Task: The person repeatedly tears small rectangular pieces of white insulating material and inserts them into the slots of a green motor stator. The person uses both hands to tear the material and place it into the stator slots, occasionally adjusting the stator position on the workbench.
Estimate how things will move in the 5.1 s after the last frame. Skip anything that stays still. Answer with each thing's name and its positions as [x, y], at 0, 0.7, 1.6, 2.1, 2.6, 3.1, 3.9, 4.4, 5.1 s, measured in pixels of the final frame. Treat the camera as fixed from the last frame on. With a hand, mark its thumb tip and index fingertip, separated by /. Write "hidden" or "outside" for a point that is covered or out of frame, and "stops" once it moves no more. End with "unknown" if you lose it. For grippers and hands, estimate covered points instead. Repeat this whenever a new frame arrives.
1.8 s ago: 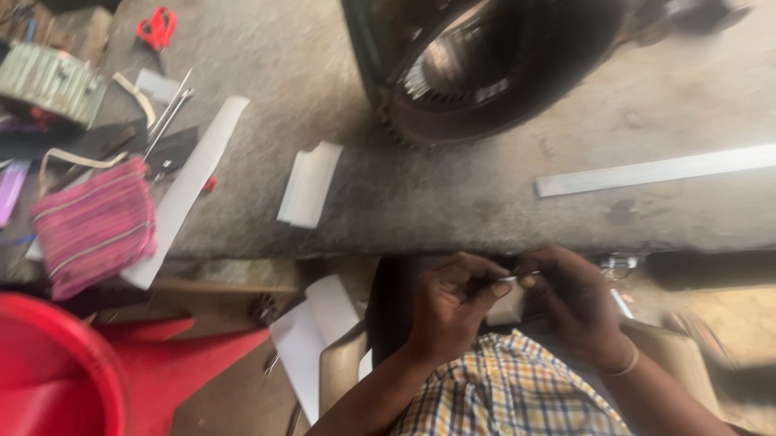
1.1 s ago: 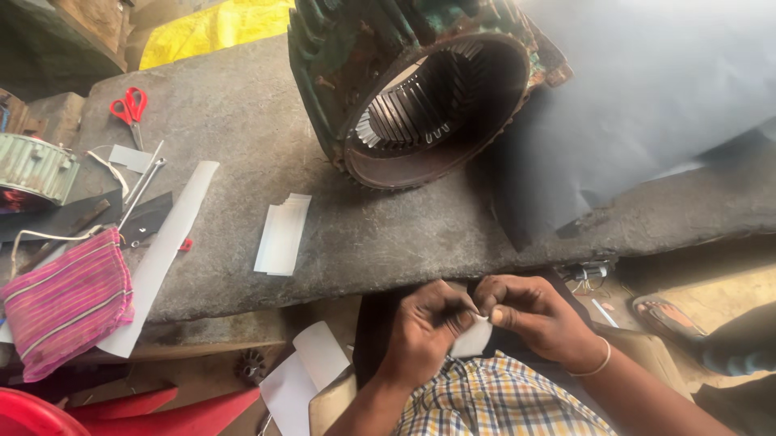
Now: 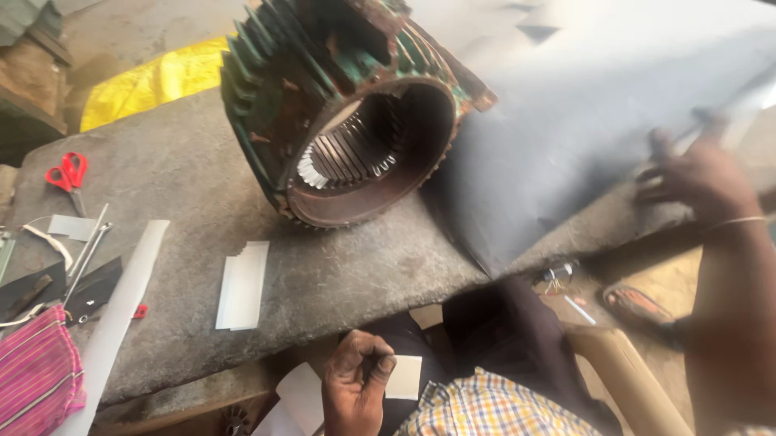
small white insulation paper piece: [401, 377] [372, 346] [417, 249] [422, 254] [419, 249] [443, 258] [421, 252] [417, 252] [437, 301]
long steel ruler: [563, 190] [563, 190] [563, 202] [559, 202] [560, 191] [590, 191] [565, 205] [554, 193] [535, 204]
large grey sheet: [594, 139] [562, 79] [529, 103] stops
left hand: [393, 354]/[390, 357] [371, 350]/[362, 349] [468, 291]/[453, 265] [459, 289]/[455, 275] [452, 282]/[438, 250] [458, 291]/[463, 281] [457, 290]/[454, 266] [454, 290]/[452, 264] [430, 311]/[422, 305]
right hand: [648, 156]/[698, 125] [594, 71]/[628, 29] [459, 246]/[444, 230] [455, 235]/[436, 217] [456, 234]/[432, 220] [478, 230]/[464, 223] [462, 272]/[444, 235] [452, 231]/[435, 220] [448, 296]/[441, 285]

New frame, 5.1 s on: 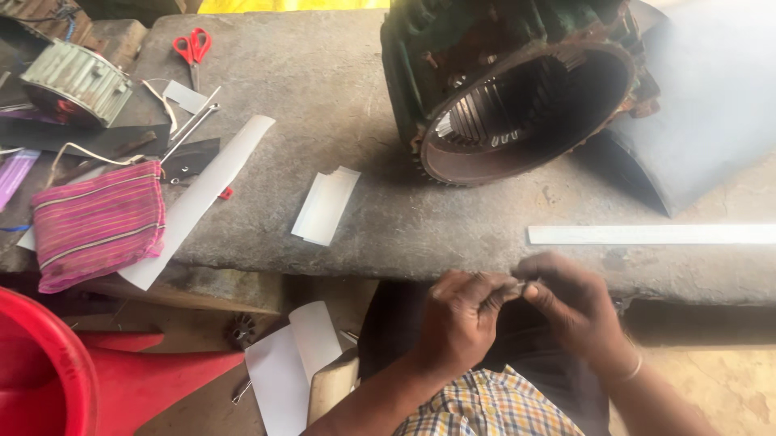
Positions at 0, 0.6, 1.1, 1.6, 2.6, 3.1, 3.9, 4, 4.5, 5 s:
small white insulation paper piece: [519, 288] [479, 289] [495, 153] hidden hidden hidden hidden hidden hidden hidden
left hand: [512, 294]/[507, 286] [463, 292]/[459, 262] [436, 271]/[429, 244] [429, 268]/[429, 248] [431, 268]/[431, 254] [429, 271]/[430, 257] [482, 83]/[483, 73] [474, 89]/[474, 80] [421, 210]/[425, 205] [297, 163]/[294, 154]
right hand: [528, 288]/[522, 276] [465, 311]/[474, 263] [493, 155]/[504, 152] [485, 145]/[501, 139] [487, 153]/[495, 161] [496, 144]/[501, 136] [508, 233]/[516, 217] [504, 239]/[513, 218] [514, 229]/[517, 219] [531, 219]/[536, 216]

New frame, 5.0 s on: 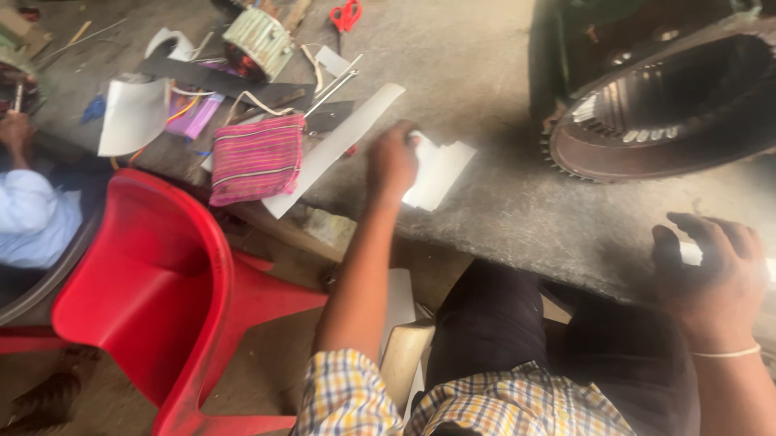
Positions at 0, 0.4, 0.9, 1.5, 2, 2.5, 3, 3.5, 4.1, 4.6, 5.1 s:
small white insulation paper piece: [421, 170] [541, 325] [575, 351] [580, 349] [580, 325] [577, 350] [576, 345] [589, 343] [567, 358] [626, 357] [615, 360]
left hand: [417, 136]/[416, 127] [533, 277]/[535, 268] [573, 309]/[571, 295] [595, 313]/[592, 305] [586, 309]/[586, 304] [590, 335]/[591, 333] [576, 331]/[567, 328] [574, 343]/[566, 339] [577, 327]/[570, 319] [614, 323]/[611, 311] [607, 322]/[604, 314]
right hand: [669, 237]/[677, 235] [551, 297]/[555, 276] [592, 323]/[590, 301] [601, 320]/[600, 313] [607, 316]/[600, 314] [610, 339]/[598, 338] [607, 340]/[600, 338] [613, 356]/[608, 350] [589, 377]/[589, 353] [669, 278]/[693, 256] [649, 282]/[655, 266]

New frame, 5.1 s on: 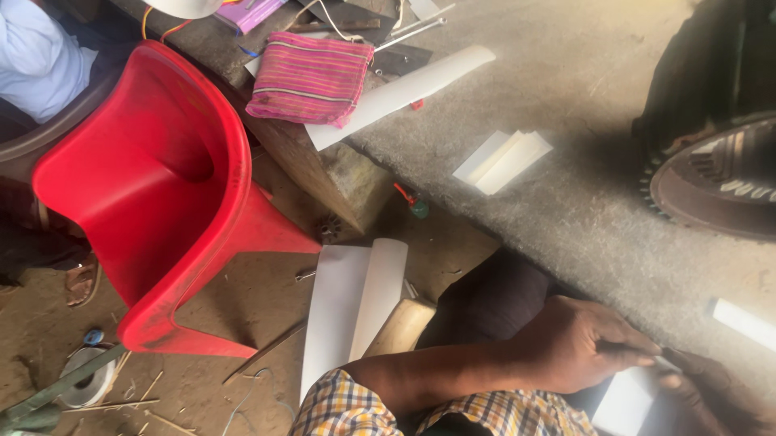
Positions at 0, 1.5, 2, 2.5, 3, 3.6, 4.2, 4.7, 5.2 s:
small white insulation paper piece: [628, 400] hidden hidden hidden [646, 302] [662, 306] [673, 308] [673, 296] [638, 283]
long steel ruler: [746, 323] hidden hidden hidden outside outside outside outside outside
left hand: [648, 364]/[644, 355] [631, 351]/[635, 343] [629, 353]/[629, 345] [629, 361]/[627, 356] [634, 319]/[643, 319] [663, 387]/[701, 338] [671, 361]/[719, 343] [660, 342]/[689, 307] [611, 309]/[631, 300]

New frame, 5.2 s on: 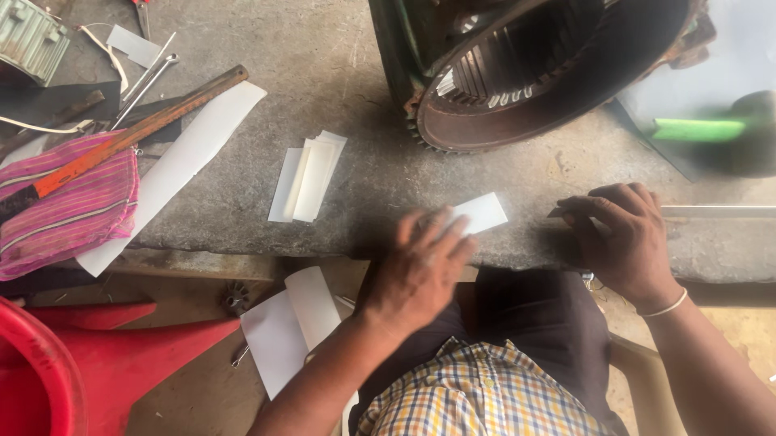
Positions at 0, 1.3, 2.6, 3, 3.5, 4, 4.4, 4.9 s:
small white insulation paper piece: [473, 217] [464, 218] [452, 313] [436, 279] [435, 276] [505, 129] [484, 107] [483, 104]
long steel ruler: [691, 211] [648, 192] [616, 213] stops
left hand: [466, 252]/[477, 234] [488, 263]/[488, 223] [462, 289]/[451, 268] [440, 298]/[444, 242] [418, 286]/[427, 240] [417, 261]/[412, 226] [425, 265]/[424, 242] [424, 263]/[426, 245]
right hand: [571, 218]/[565, 208] [520, 210]/[512, 189] [476, 302]/[469, 282] [445, 308]/[439, 267] [429, 306]/[430, 256] [492, 136]/[509, 131] [488, 116]/[495, 116] [481, 108]/[491, 110]

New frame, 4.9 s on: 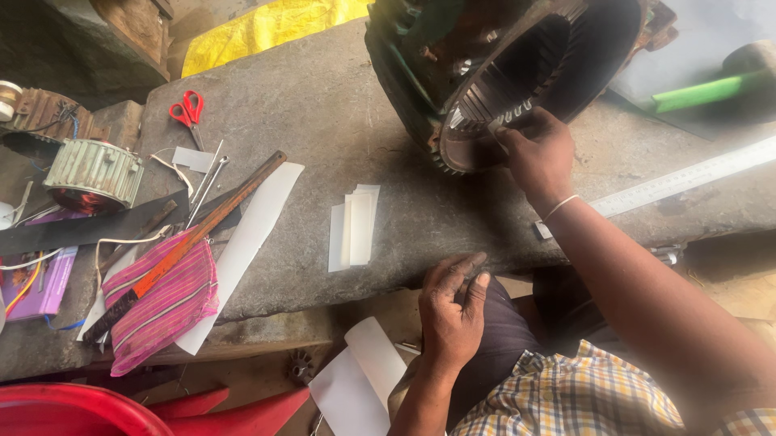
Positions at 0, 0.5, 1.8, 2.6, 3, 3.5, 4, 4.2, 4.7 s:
left hand: [486, 273]/[482, 258] [487, 275]/[485, 260] [336, 122]/[344, 126] outside outside outside [402, 56]/[401, 33] [348, 161]/[343, 135] [320, 195]/[321, 184]
right hand: [496, 128]/[506, 128] [491, 131]/[499, 120] [507, 122]/[508, 109] [506, 141]/[508, 128] [511, 154]/[514, 149] [508, 145]/[510, 137] [505, 138]/[511, 119] [496, 124]/[499, 110] [574, 178]/[583, 179]

